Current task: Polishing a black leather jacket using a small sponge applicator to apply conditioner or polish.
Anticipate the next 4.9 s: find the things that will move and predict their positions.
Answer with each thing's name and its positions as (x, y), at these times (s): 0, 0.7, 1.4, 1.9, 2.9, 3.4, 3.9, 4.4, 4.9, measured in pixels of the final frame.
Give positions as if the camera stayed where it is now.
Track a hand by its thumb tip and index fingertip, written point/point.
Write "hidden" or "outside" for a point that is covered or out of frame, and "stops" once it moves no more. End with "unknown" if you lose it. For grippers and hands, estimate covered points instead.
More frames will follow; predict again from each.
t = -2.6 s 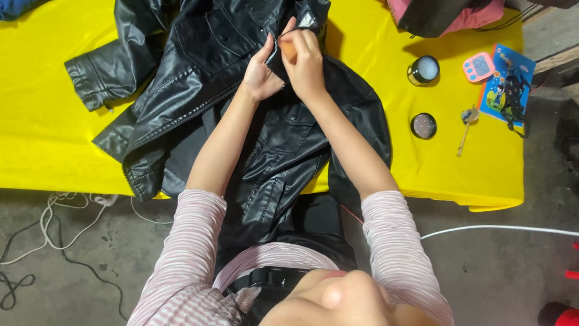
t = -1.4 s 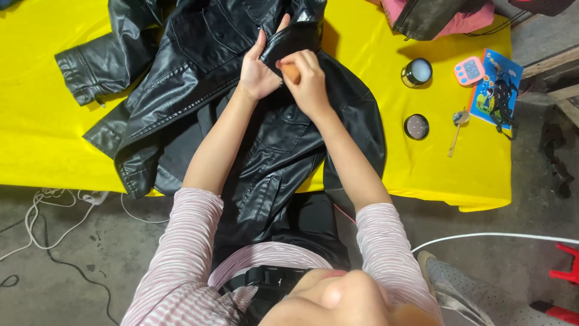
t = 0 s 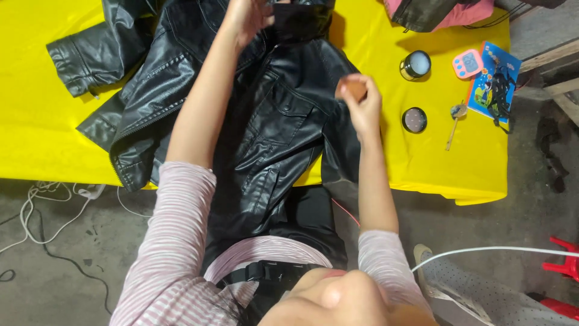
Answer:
black leather jacket: (232, 91) (238, 90) (235, 96) (234, 93) (246, 108) (240, 96) (241, 94) (243, 97) (247, 102)
small orange sponge applicator: (352, 90) (341, 118) (346, 53) (366, 131) (423, 108) (415, 58) (411, 57) (413, 55) (331, 77)
left hand: outside (318, 78)/(308, 69) (259, 68)/(255, 57) (222, 162)/(200, 153) (264, 142)/(262, 119) (298, 74)/(290, 58) (296, 71)/(289, 57) (297, 73)/(292, 61) (289, 72)/(289, 77)
right hand: (343, 87)/(349, 78) (336, 119)/(341, 107) (343, 52)/(350, 41) (359, 128)/(367, 116) (412, 107)/(425, 99) (421, 56)/(418, 50) (414, 57)/(409, 54) (416, 51)/(415, 49) (325, 74)/(330, 68)

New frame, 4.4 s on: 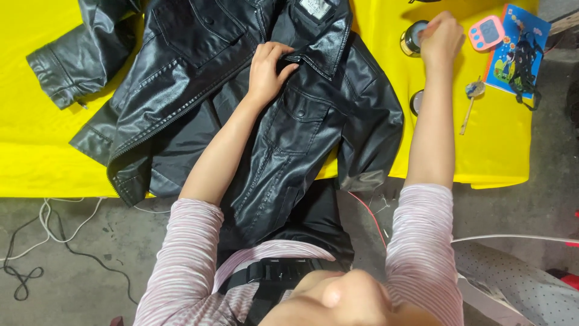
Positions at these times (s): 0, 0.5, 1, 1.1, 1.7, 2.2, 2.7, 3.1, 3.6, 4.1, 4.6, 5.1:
small orange sponge applicator: (428, 32) (335, 66) (329, 76) (322, 72) (332, 59) (314, 61) (307, 68) (313, 74) (320, 75) (347, 73) (332, 64) (325, 66)
left hand: (297, 63)/(291, 50) (288, 63)/(289, 69) (291, 66)/(290, 71) (291, 66)/(290, 71) (282, 75)/(292, 69) (288, 69)/(289, 75) (284, 71)/(288, 76) (279, 73)/(284, 73) (280, 76)/(286, 73) (281, 75)/(285, 73) stops
right hand: (431, 27)/(430, 25) (327, 63)/(333, 56) (320, 72)/(328, 67) (314, 72)/(321, 66) (322, 65)/(325, 57) (311, 63)/(312, 56) (310, 68)/(313, 59) (315, 69)/(320, 62) (318, 77)/(320, 71) (334, 73)/(341, 70) (326, 71)/(331, 64) (321, 72)/(325, 64)

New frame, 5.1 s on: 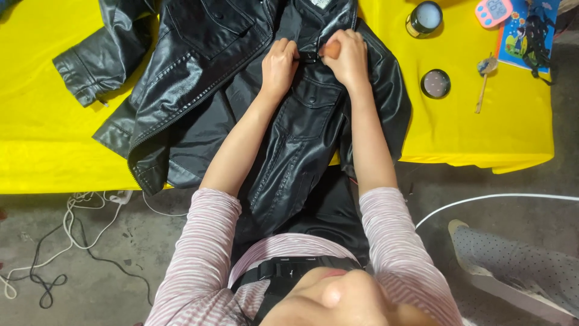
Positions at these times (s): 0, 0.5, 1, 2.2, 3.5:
small orange sponge applicator: (330, 50) (342, 38) (341, 33) (339, 39) hidden
right hand: (326, 56)/(330, 48) (333, 44)/(340, 35) (332, 38)/(336, 33) (331, 42)/(337, 38) (331, 56)/(334, 49)

